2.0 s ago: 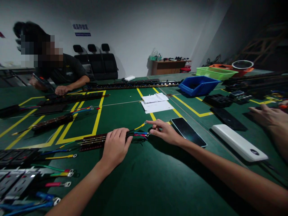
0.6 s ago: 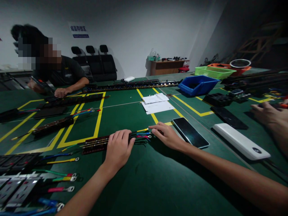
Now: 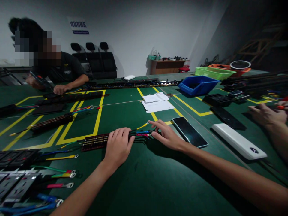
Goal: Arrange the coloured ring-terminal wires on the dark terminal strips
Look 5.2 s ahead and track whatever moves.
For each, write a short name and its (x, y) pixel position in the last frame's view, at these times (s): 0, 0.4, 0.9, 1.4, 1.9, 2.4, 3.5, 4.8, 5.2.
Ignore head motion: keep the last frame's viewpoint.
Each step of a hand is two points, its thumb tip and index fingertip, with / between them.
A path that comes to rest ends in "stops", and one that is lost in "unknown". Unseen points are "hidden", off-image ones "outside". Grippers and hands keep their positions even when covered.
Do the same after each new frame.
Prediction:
right hand: (152, 133)/(147, 122) (155, 128)/(151, 125) (156, 132)/(149, 133) (151, 132)/(152, 134) (154, 126)/(150, 124) (153, 129)/(153, 135) (153, 129)/(150, 127) (152, 133)/(149, 134) (151, 130)/(149, 128)

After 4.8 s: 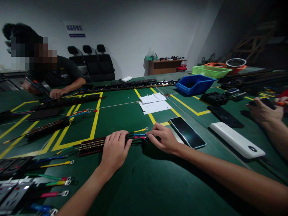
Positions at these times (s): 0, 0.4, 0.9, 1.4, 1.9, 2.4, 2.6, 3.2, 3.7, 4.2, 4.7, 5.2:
right hand: (149, 135)/(146, 136) (149, 132)/(147, 130) (149, 135)/(149, 139) (148, 135)/(147, 125) (149, 135)/(147, 135) (148, 135)/(147, 134) (148, 135)/(148, 137) (148, 134)/(150, 138) (148, 134)/(148, 136) (147, 135)/(146, 132) (147, 134)/(146, 131) (147, 137)/(149, 140)

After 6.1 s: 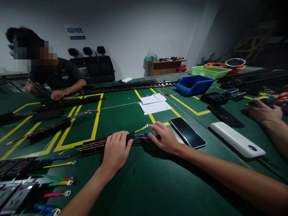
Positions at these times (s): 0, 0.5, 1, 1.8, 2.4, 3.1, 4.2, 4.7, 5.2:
right hand: (150, 134)/(146, 127) (149, 132)/(151, 135) (149, 132)/(147, 129) (151, 132)/(152, 137) (152, 128)/(150, 130) (153, 128)/(154, 136) (148, 133)/(152, 139) (146, 134)/(154, 143) (149, 130)/(154, 140)

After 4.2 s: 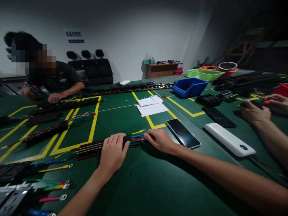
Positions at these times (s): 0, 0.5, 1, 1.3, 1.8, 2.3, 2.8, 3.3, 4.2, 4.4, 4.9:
right hand: (145, 135)/(149, 141) (143, 136)/(150, 144) (145, 132)/(151, 141) (144, 138)/(142, 135) (145, 138)/(141, 128) (146, 134)/(148, 139) (146, 132)/(145, 133) (145, 134)/(149, 140) (146, 133)/(147, 137) (145, 135)/(146, 139) (146, 133)/(144, 130)

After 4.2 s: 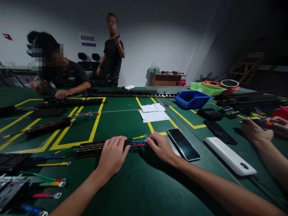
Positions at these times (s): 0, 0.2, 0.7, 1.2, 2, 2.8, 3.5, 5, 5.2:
right hand: (147, 138)/(147, 143) (146, 140)/(147, 145) (147, 139)/(145, 136) (146, 139)/(145, 143) (146, 140)/(144, 141) (145, 143)/(145, 138) (147, 139)/(145, 140) (145, 142)/(147, 148) (146, 141)/(146, 136)

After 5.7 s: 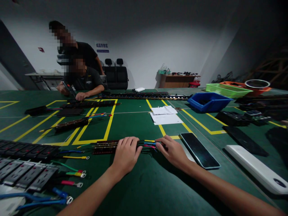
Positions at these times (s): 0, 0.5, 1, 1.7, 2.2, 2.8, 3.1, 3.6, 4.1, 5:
right hand: (157, 143)/(156, 143) (158, 144)/(158, 145) (158, 144)/(158, 139) (157, 143)/(161, 151) (156, 146)/(158, 145) (158, 142)/(156, 141) (159, 142)/(156, 143) (156, 146)/(158, 149) (157, 146)/(158, 141) (158, 143)/(155, 143)

